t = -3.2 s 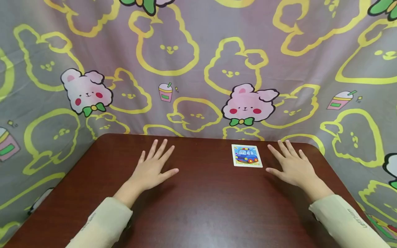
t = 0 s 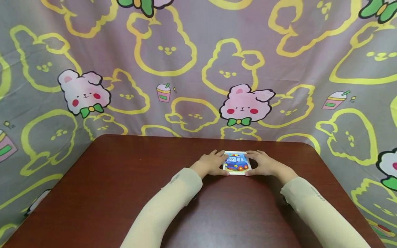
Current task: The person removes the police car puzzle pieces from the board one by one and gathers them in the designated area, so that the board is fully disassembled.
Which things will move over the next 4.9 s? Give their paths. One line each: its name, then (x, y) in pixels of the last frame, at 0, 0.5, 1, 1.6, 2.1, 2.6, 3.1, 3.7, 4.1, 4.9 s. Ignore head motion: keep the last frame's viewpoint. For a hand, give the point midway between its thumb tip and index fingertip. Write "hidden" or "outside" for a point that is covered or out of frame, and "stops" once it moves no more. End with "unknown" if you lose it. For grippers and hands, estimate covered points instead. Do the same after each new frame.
police car puzzle board: (236, 163) (231, 168) (223, 176) (216, 186) (210, 195) (206, 202) (204, 206) stops
blue and yellow corner puzzle piece: (229, 156) (223, 160) (216, 168) (207, 177) (200, 185) (196, 191) (194, 194) stops
puzzle piece with siren lights: (236, 156) (230, 160) (223, 168) (215, 177) (209, 185) (205, 191) (204, 194) stops
light blue corner puzzle piece: (244, 156) (238, 161) (231, 168) (224, 178) (218, 185) (214, 191) (213, 194) hidden hidden hidden
right hand: (245, 165) (239, 169) (233, 179) (227, 190) (222, 198) (218, 205) (217, 208) (202, 196) (195, 197) (194, 197)

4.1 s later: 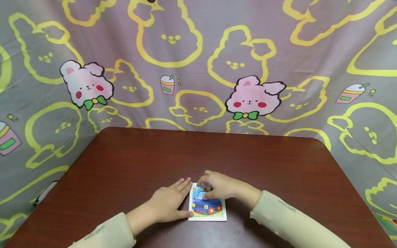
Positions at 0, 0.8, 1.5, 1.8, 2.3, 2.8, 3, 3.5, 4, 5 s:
blue and yellow corner puzzle piece: (197, 189) (197, 189) (197, 189) (196, 189) (196, 190) (195, 189) (195, 189) (202, 189) (211, 187) (236, 186)
right hand: (199, 193) (198, 193) (198, 193) (198, 191) (199, 189) (195, 188) (195, 188) (202, 186) (211, 185) (236, 184)

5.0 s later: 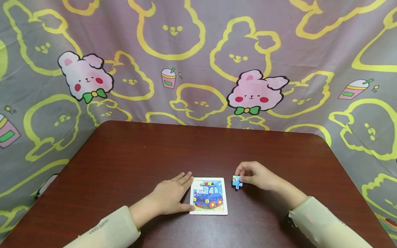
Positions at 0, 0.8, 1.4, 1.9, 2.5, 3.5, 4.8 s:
right hand: (237, 179) (240, 177) (228, 175) (208, 183) (204, 189) stops

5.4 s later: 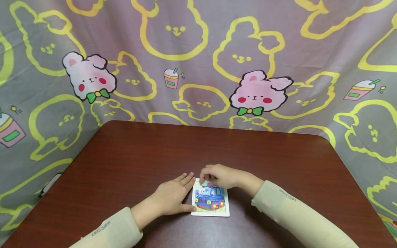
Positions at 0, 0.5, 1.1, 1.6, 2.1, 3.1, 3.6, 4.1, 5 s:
puzzle piece with siren lights: (208, 184) (209, 184) (209, 184) (209, 182) (222, 180) (250, 177) (255, 181) (255, 181) hidden
right hand: (205, 185) (208, 186) (207, 183) (209, 182) (221, 178) (250, 175) (255, 178) (258, 177) (227, 182)

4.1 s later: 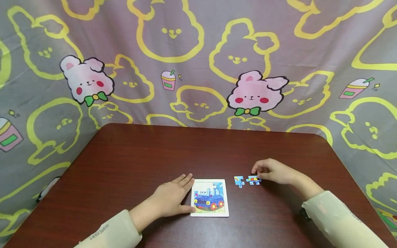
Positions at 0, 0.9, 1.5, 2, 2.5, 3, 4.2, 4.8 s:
light blue corner puzzle piece: (218, 187) (218, 187) (218, 187) (219, 186) (218, 184) (220, 183) (255, 180) (267, 180)
right hand: (256, 176) (225, 182) (216, 193) (216, 192) (214, 187) (216, 184) (250, 179) (263, 178)

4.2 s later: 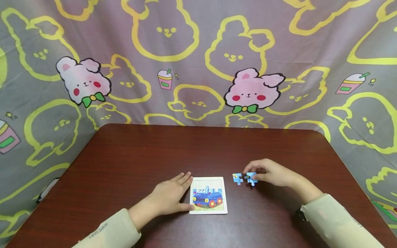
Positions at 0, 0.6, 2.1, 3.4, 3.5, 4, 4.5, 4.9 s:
light blue corner puzzle piece: (252, 177) (264, 177) stops
right hand: (248, 177) (261, 175) (250, 171) (201, 192) (202, 193) (203, 194) (200, 195) (199, 196)

